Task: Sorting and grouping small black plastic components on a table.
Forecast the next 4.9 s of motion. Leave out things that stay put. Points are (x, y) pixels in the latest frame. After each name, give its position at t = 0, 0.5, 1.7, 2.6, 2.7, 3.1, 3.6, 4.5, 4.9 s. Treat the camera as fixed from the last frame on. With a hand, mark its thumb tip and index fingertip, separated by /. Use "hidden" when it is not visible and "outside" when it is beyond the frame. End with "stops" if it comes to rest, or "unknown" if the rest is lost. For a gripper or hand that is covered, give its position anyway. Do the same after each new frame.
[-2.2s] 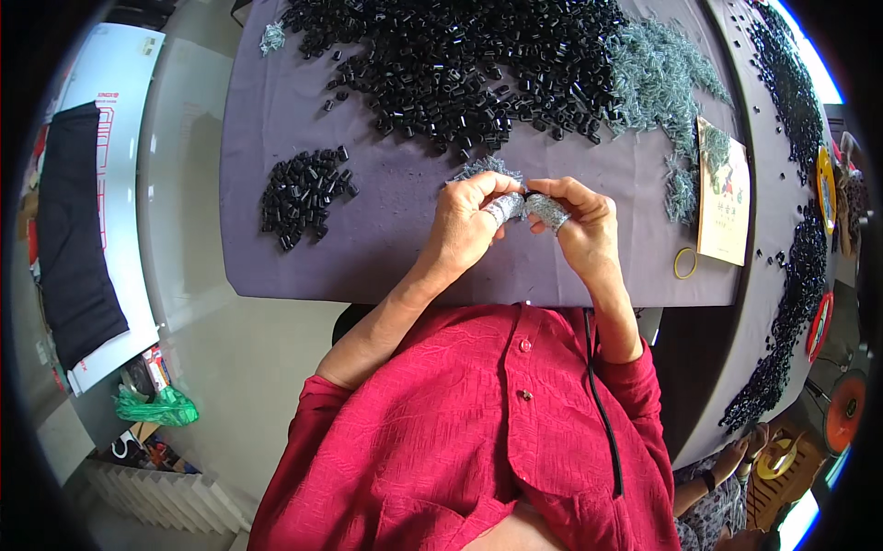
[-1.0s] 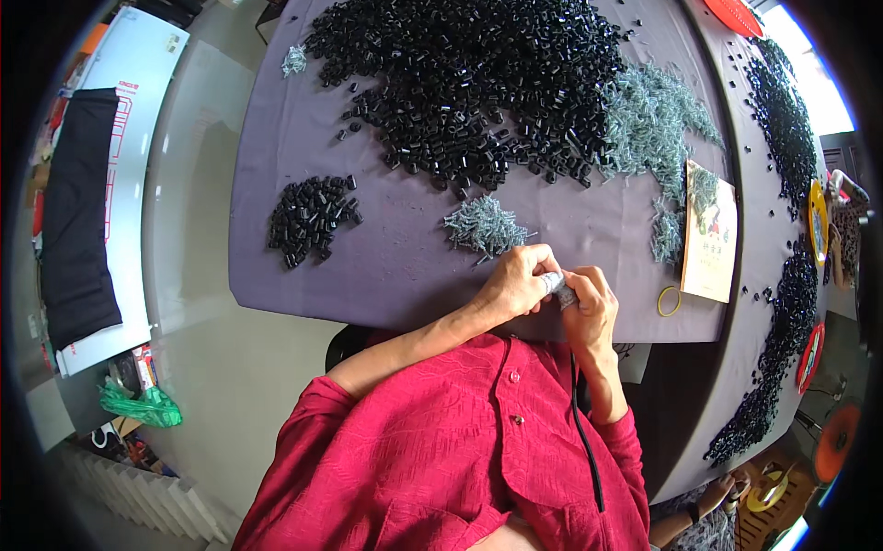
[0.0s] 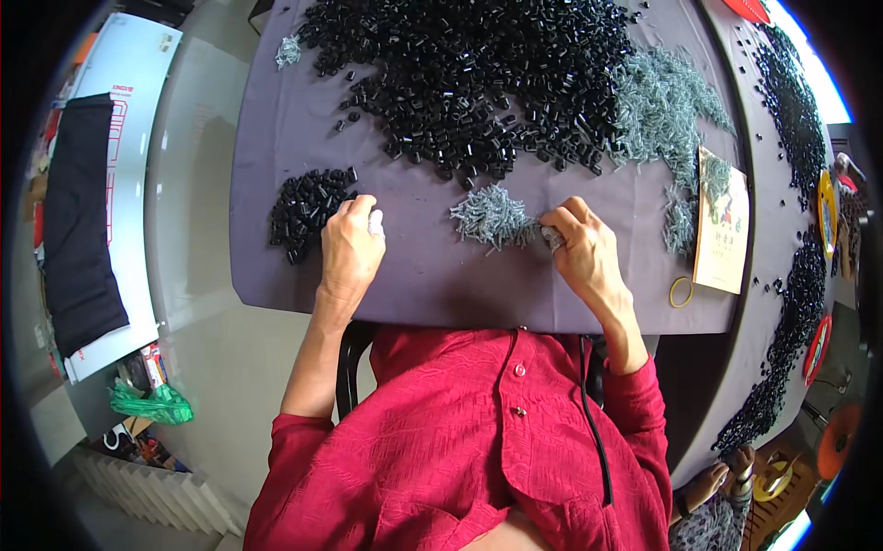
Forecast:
left hand: (376, 210)/(374, 200) (453, 130)/(452, 126) (477, 123)/(479, 118) (511, 97)/(509, 96) (491, 98)/(484, 96) (494, 108)/(486, 104) (473, 111)/(470, 104) (507, 106)/(503, 89) (496, 84)/(488, 76)
right hand: (566, 240)/(550, 220) (571, 245)/(559, 218) (578, 236)/(567, 210) (576, 239)/(568, 214) (575, 238)/(568, 213) (570, 236)/(563, 212) stops

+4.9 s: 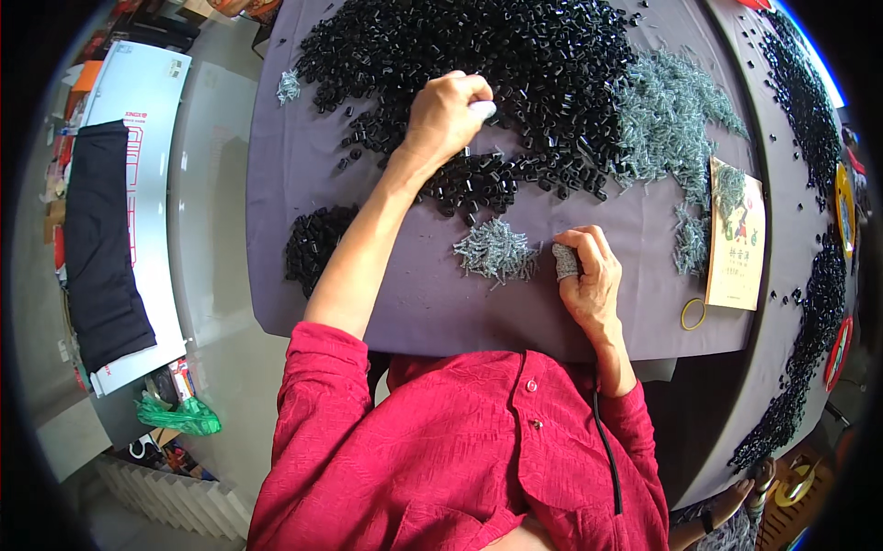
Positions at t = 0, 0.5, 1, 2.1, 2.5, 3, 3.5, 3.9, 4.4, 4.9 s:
small black plastic insert: hidden hidden hidden (517, 226) (534, 259) (534, 285) (524, 280) (531, 270) (512, 243) (525, 248)
thin grey plastic pin: hidden hidden hidden (556, 245) (540, 253) (537, 284) (526, 279) (534, 269) (517, 241) (531, 246)
left hand: (493, 109)/(485, 102) (488, 115)/(487, 106) (484, 144)/(483, 136) (504, 224)/(518, 214) (522, 258)/(531, 246) (524, 281)/(530, 275) (514, 277)/(519, 272) (519, 271)/(524, 267) (498, 248)/(507, 238) (510, 252)/(517, 241)
right hand: (571, 260)/(565, 240) (574, 262)/(565, 239) (574, 262)/(565, 239) (573, 272)/(562, 249) (554, 281)/(548, 265) (552, 297)/(543, 281) (531, 289)/(541, 284) (537, 279)/(544, 269) (580, 199)/(572, 181) (588, 220)/(577, 198)

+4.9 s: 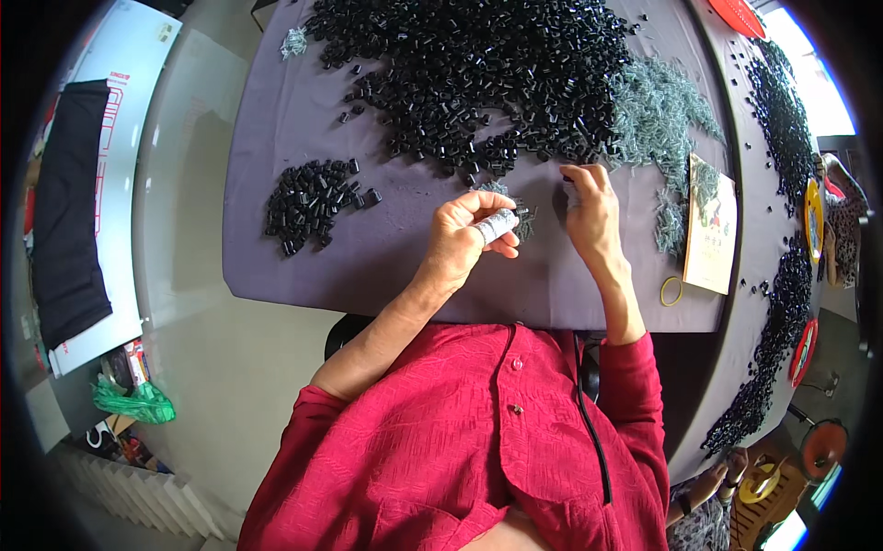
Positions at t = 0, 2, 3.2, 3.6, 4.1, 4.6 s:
small black plastic insert: (520, 212) (539, 229) hidden hidden hidden hidden
black plastic cap: (567, 178) (545, 233) (548, 238) (549, 243) (561, 267) (564, 275)
left hand: (505, 215)/(512, 205) (529, 230)/(537, 223) (535, 236)/(544, 230) (534, 243)/(545, 234) (550, 261)/(554, 252) (556, 270)/(556, 273)
right hand: (577, 195)/(568, 174) (552, 247)/(545, 227) (552, 250)/(555, 233) (553, 262)/(553, 241) (565, 286)/(563, 261) (572, 286)/(567, 269)

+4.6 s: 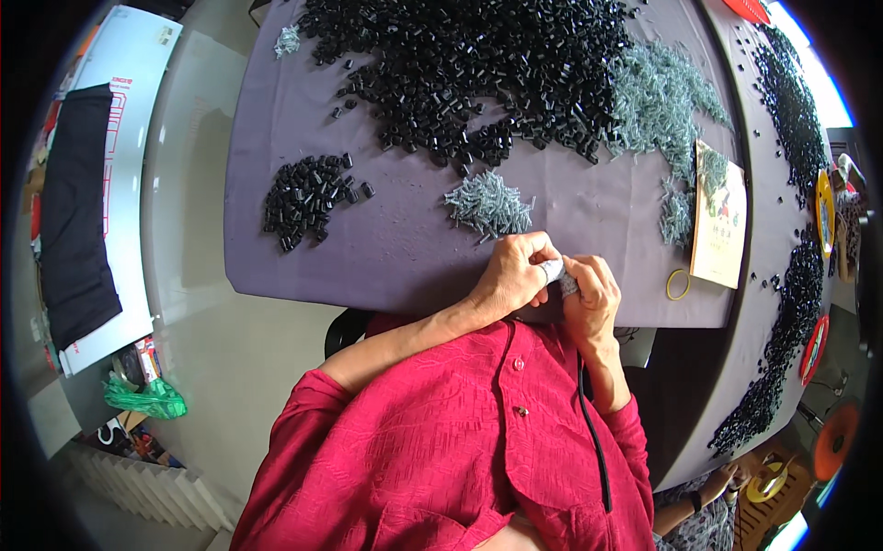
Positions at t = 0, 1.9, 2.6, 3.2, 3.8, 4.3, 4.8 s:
black plastic cap: (564, 267) (375, 180) stops
left hand: (556, 262)/(556, 266) (477, 121)/(481, 110) (442, 110)/(446, 98) (503, 80)/(509, 67) (431, 109)/(432, 98) (481, 97)/(482, 80) (403, 83)/(408, 80)
right hand: (574, 279)/(568, 261) (569, 223)/(560, 190) (576, 222)/(563, 189) unknown

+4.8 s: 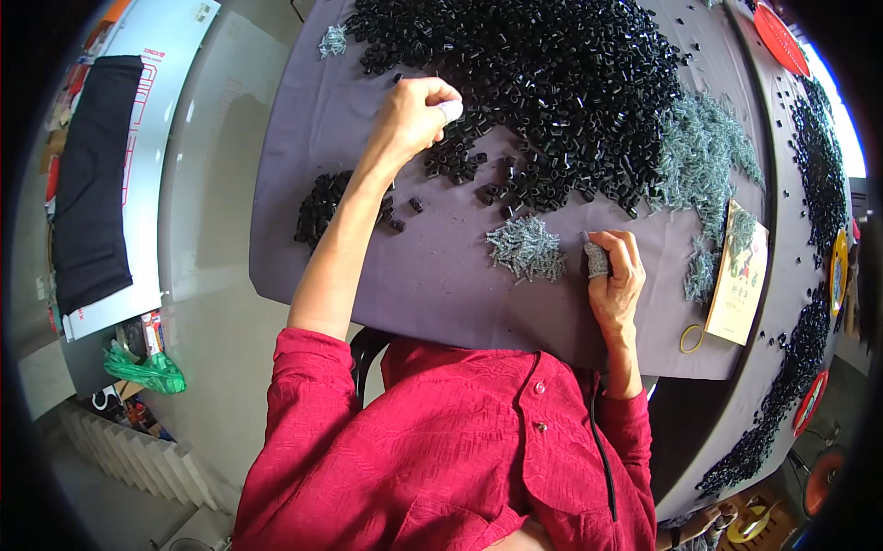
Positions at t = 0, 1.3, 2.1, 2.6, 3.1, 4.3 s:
left hand: (454, 107)/(459, 104) (475, 114)/(478, 105) (461, 126)/(463, 117) (475, 115)/(474, 105) (574, 131)/(580, 126) (512, 119)/(513, 120)

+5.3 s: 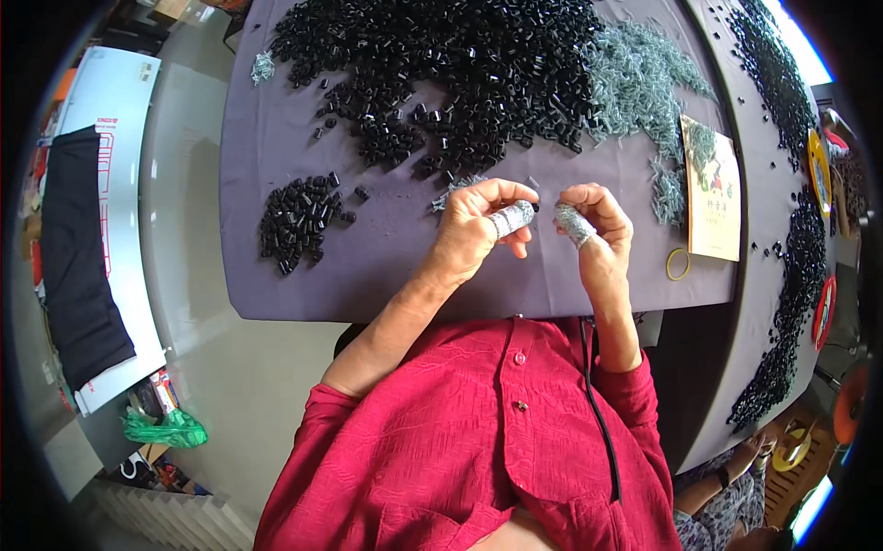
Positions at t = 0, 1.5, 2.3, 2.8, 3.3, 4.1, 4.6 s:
small black plastic insert: (534, 207) (472, 215) (475, 185) (513, 185) (529, 189) (524, 188) (532, 199)
thin grey plastic pin: (557, 204) hidden (479, 183) (522, 186) (535, 187) stops
black plastic cap: hidden hidden (514, 168) (539, 188) (556, 193) (549, 195) (541, 203)
left hand: (522, 205)/(531, 196) (463, 216)/(467, 212) (465, 188)/(469, 183) (500, 187)/(503, 180) (515, 194)/(518, 184) (509, 195)/(516, 182) (516, 207)/(530, 195)
right hand: (563, 214)/(563, 199) (517, 211)/(507, 193) (522, 180)/(515, 164) (547, 196)/(536, 172) (566, 206)/(561, 185) (554, 210)/(547, 189) (552, 217)/(540, 196)

